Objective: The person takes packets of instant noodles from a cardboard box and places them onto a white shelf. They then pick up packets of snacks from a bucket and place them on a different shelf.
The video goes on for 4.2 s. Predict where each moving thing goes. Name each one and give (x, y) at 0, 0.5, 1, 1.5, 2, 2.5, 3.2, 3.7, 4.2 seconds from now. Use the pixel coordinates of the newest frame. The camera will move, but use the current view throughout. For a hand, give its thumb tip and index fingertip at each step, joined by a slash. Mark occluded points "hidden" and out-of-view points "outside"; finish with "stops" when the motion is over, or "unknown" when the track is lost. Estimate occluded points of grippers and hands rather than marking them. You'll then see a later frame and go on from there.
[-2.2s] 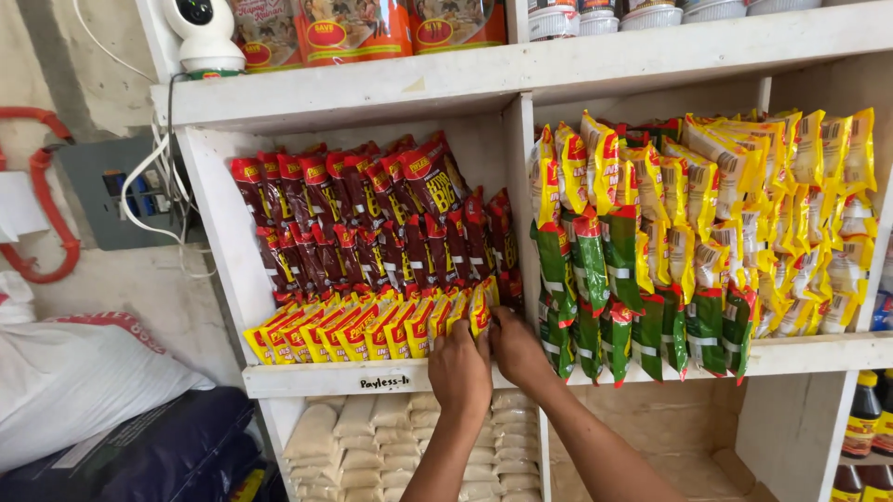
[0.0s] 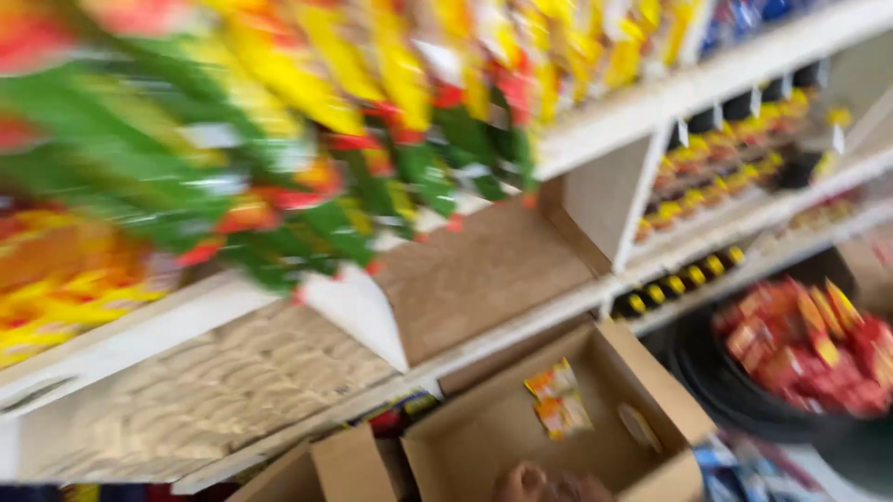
yellow instant noodle packet: (562, 414) (562, 414) (562, 414) (547, 409) (540, 431) (551, 444) (544, 436) (540, 446) (534, 469)
left hand: (537, 454)/(534, 452) (557, 453)/(555, 452) (556, 421)/(551, 418) (554, 407)/(539, 389) (532, 410)/(538, 416) (527, 425)/(532, 436) (525, 456)/(525, 460) (515, 442)/(528, 443) (526, 453)/(530, 455)
right hand: (554, 482)/(553, 489) (576, 435)/(573, 434) (569, 404)/(569, 403) (569, 395)/(573, 377) (548, 397)/(561, 399) (566, 395)/(577, 417) (560, 400)/(566, 413) (555, 409)/(565, 425) (541, 421)/(553, 439)

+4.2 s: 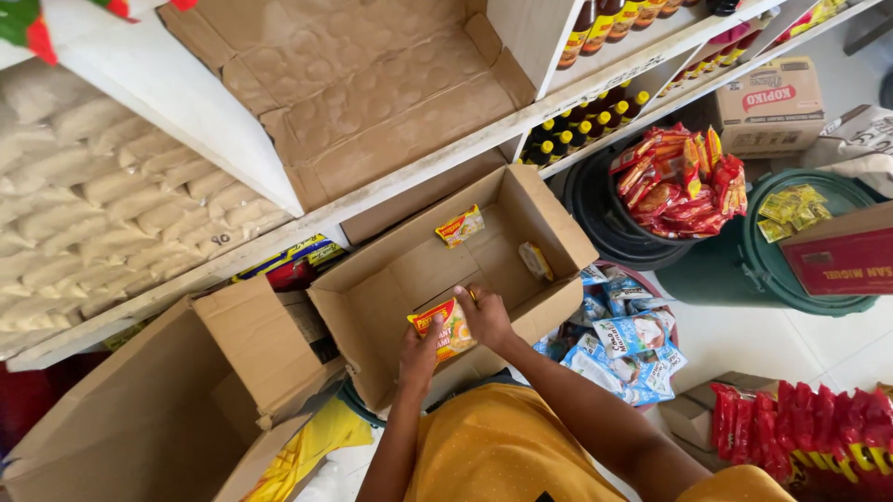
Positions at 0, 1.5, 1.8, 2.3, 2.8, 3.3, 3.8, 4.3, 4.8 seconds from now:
yellow instant noodle packet: (444, 329) (428, 299) (426, 296) (420, 291) (395, 275) (356, 247) (248, 148) outside outside
left hand: (439, 319)/(442, 320) (422, 331)/(420, 328) (412, 328)/(415, 324) (394, 320)/(399, 314) (366, 311)/(372, 305) (316, 307)/(317, 289) (187, 259)/(178, 220) outside outside
right hand: (456, 289)/(466, 306) (431, 265)/(441, 287) (426, 261)/(437, 281) (418, 253)/(429, 271) (408, 276)/(408, 257) (372, 301)/(344, 280) (274, 234)/(226, 200) (62, 65)/outside outside

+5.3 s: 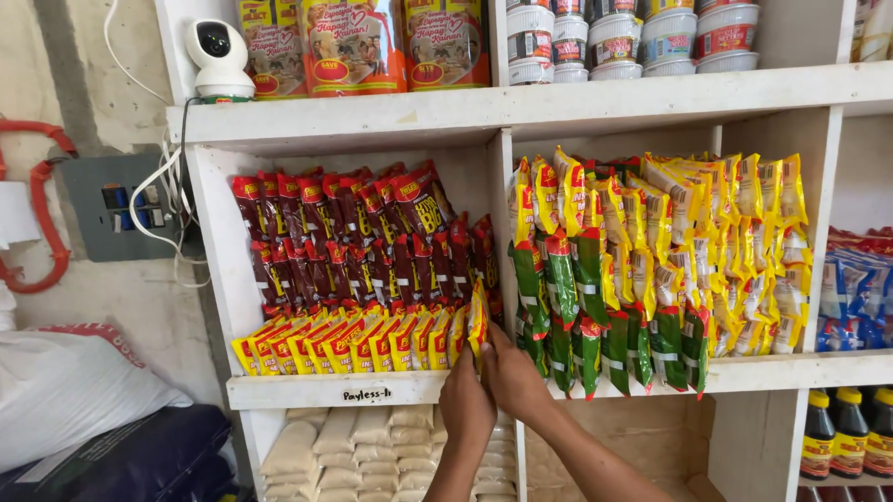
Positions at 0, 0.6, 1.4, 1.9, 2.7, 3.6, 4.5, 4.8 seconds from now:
left hand: (484, 356)/(474, 343) (478, 352)/(475, 340) (483, 380)/(466, 350) (491, 377)/(470, 352) outside outside outside outside
right hand: (485, 344)/(488, 320) (485, 323)/(487, 311) (475, 330)/(478, 301) (474, 333)/(474, 301) unknown

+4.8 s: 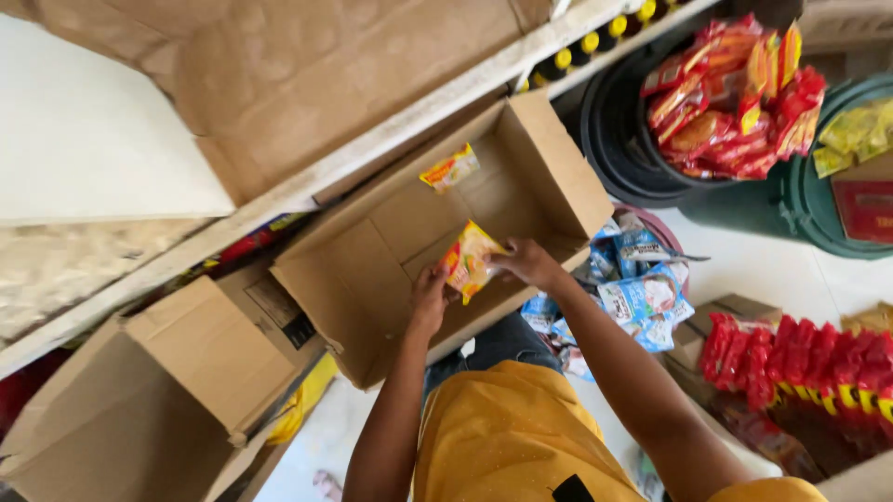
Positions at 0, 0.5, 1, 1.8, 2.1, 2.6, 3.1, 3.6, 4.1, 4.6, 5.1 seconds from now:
yellow instant noodle packet: (472, 261) (437, 294) (430, 303) (434, 304) (416, 303) (395, 313) (390, 306) (381, 319) (283, 361) (81, 446) outside
left hand: (441, 264)/(445, 266) (403, 276)/(418, 281) (390, 274)/(400, 271) (397, 280)/(404, 276) (374, 289)/(389, 289) (345, 300)/(367, 301) (379, 303)/(385, 287) (378, 326)/(376, 306) (305, 353)/(297, 331) (161, 426)/(127, 391) outside
right hand: (486, 255)/(488, 253) (458, 255)/(465, 268) (455, 250)/(462, 260) (458, 252)/(458, 264) (448, 243)/(448, 263) (431, 250)/(433, 263) (414, 276)/(406, 269) (405, 307)/(397, 290) (342, 369)/(311, 349) (228, 417)/(164, 407) outside

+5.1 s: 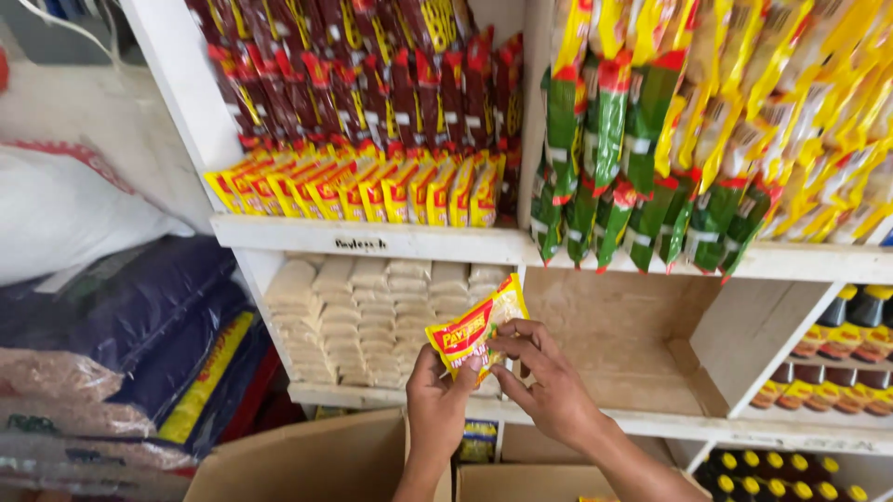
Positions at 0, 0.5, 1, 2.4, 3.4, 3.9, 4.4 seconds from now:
yellow instant noodle packet: (477, 329) (475, 249) (503, 173) (491, 175) (513, 197) hidden hidden
left hand: (474, 358)/(466, 347) (481, 281)/(471, 274) (499, 223)/(489, 198) (493, 238)/(479, 220) (524, 390)/(518, 380) outside outside
right hand: (498, 374)/(492, 345) (500, 288)/(493, 262) (489, 218)/(511, 172) (489, 210)/(489, 190) (519, 409)/(514, 399) outside outside

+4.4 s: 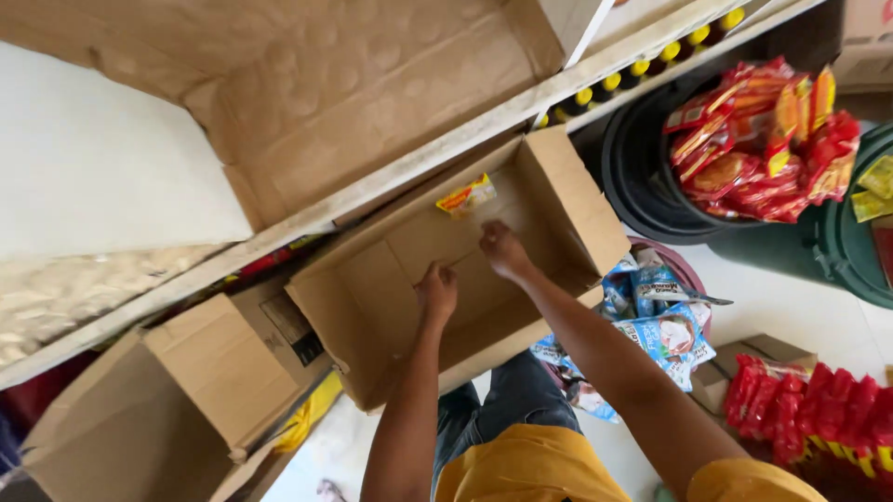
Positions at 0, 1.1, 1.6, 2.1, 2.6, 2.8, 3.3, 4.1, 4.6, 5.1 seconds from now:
yellow instant noodle packet: (466, 197) (455, 292) (457, 375) (497, 422) (502, 438) (505, 431) (558, 397) hidden hidden hidden
left hand: (452, 270)/(447, 265) (431, 294)/(439, 301) (425, 377)/(433, 366) (462, 421)/(470, 408) (457, 437)/(471, 430) (486, 447)/(483, 425) (540, 451)/(532, 408) unknown
right hand: (483, 237)/(484, 229) (478, 280)/(481, 282) (482, 362)/(495, 357) (535, 395)/(534, 395) (545, 413)/(542, 418) (552, 402)/(558, 408) (647, 360)/(642, 363) unknown

